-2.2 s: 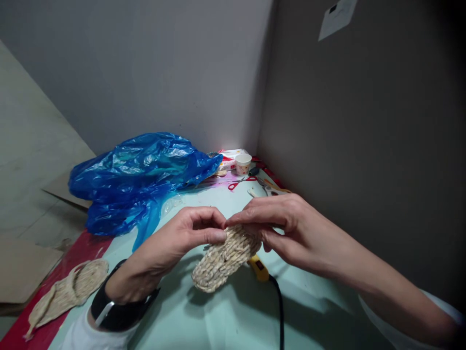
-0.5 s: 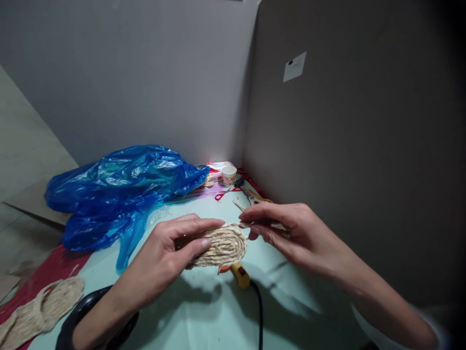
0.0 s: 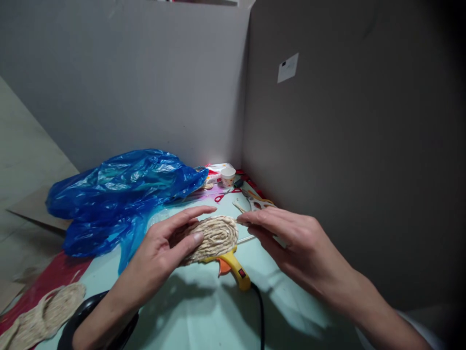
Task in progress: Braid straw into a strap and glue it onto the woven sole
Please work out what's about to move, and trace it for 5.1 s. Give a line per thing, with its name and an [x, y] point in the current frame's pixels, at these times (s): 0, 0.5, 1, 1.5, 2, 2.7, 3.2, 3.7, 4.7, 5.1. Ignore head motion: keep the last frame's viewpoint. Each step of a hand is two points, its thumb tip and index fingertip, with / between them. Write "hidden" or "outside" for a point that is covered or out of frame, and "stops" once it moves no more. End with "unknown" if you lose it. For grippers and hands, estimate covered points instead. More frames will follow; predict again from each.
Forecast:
oval woven straw sole with loose braid tail: [210, 239] [190, 216] [171, 206] [159, 206] [149, 207] [211, 202] [200, 222] [155, 259] [141, 258] [144, 255]
left hand: [206, 229]/[215, 211] [186, 209]/[188, 194] [166, 202]/[167, 185] [157, 200]/[154, 182] [152, 201]/[153, 190] [150, 187]/[152, 181] [144, 200]/[145, 211] [126, 234]/[139, 231] [128, 229]/[133, 246] [130, 234]/[141, 234]
right hand: [256, 228]/[239, 224] [240, 226]/[230, 222] [197, 224]/[193, 220] [163, 219]/[170, 223] [154, 219]/[168, 220] [217, 207]/[217, 209] [209, 227]/[209, 227] [158, 266]/[171, 258] [142, 266]/[156, 261] [147, 261]/[157, 259]

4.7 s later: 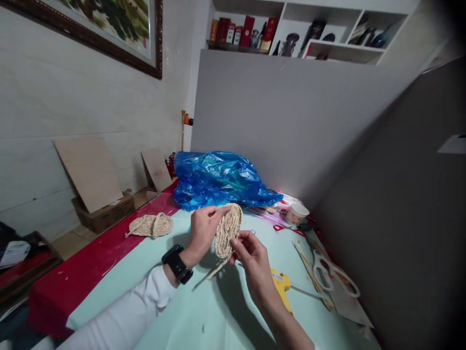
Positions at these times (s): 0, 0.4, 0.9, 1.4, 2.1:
oval woven straw sole with loose braid tail: [228, 231] [231, 230] [228, 245] [248, 277] [238, 239]
left hand: [226, 206]/[222, 219] [232, 210]/[233, 215] [242, 230]/[244, 231] [252, 271]/[267, 243] [237, 239]/[243, 226]
right hand: [231, 237]/[233, 240] [234, 236]/[233, 239] [270, 239]/[266, 234] [276, 240]/[268, 237] [274, 297]/[287, 306]

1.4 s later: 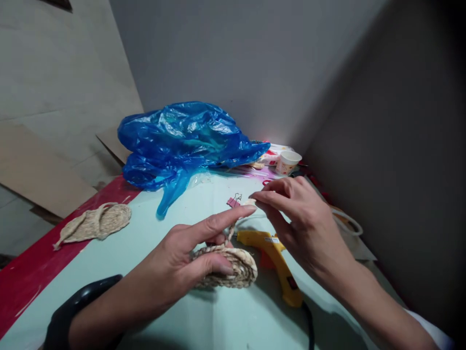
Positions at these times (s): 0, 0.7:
oval woven straw sole with loose braid tail: [226, 268] [205, 216]
left hand: [231, 258]/[249, 212] [206, 216]/[211, 196]
right hand: [263, 202]/[252, 201] [269, 264]/[285, 266]

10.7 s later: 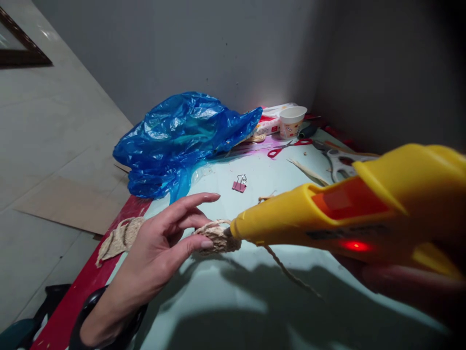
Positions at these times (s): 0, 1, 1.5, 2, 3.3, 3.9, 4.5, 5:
oval woven straw sole with loose braid tail: [216, 238] [209, 240] [198, 233] [214, 253] [227, 264] [239, 284] [255, 272] [252, 278]
yellow hot glue gun: hidden hidden [306, 193] [312, 206] stops
left hand: [215, 232]/[213, 197] [210, 217]/[210, 207] [198, 210]/[203, 205] [219, 231]/[230, 228] [237, 229]/[238, 226] [245, 228]/[240, 237] [258, 231]/[249, 224] [250, 231]/[243, 224]

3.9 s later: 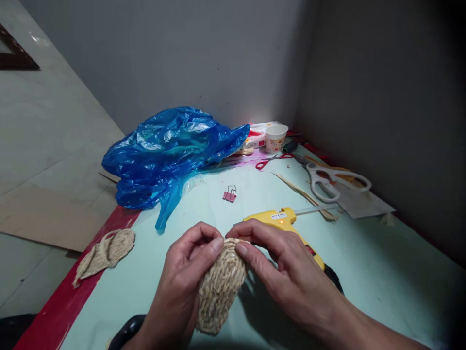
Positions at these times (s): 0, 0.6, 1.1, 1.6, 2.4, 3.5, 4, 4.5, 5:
oval woven straw sole with loose braid tail: [221, 285] [234, 274] [231, 279] [222, 269] [227, 288] [183, 252] [177, 255] [169, 253] [149, 256]
yellow hot glue gun: [278, 220] [278, 220] [278, 220] [278, 220] [278, 220] [278, 220] [269, 207] [224, 237] [254, 201]
left hand: [227, 237]/[223, 245] [237, 239]/[232, 233] [231, 240]/[226, 234] [223, 237]/[219, 229] [225, 242]/[230, 247] [177, 213]/[174, 214] [173, 209]/[169, 213] [163, 213]/[163, 208] [157, 213]/[147, 210]
right hand: [238, 243]/[229, 246] [249, 232]/[239, 232] [245, 234]/[226, 230] [249, 228]/[235, 223] [263, 209]/[260, 233] unknown

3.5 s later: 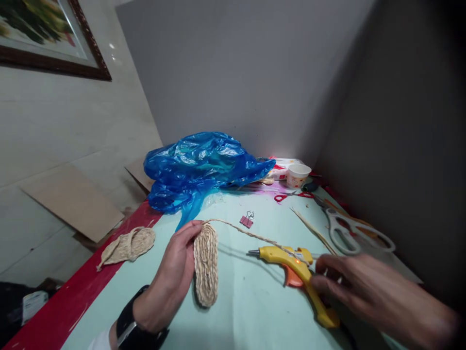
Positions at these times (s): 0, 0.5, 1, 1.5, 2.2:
oval woven straw sole with loose braid tail: [206, 264] [203, 266] [193, 261] [182, 260] [200, 260]
yellow hot glue gun: [295, 264] [290, 242] [245, 259] [281, 234] [260, 222]
left hand: [206, 226]/[204, 227] [204, 222]/[201, 225] [192, 223]/[194, 218] [190, 222]/[187, 219] [207, 219]/[209, 223]

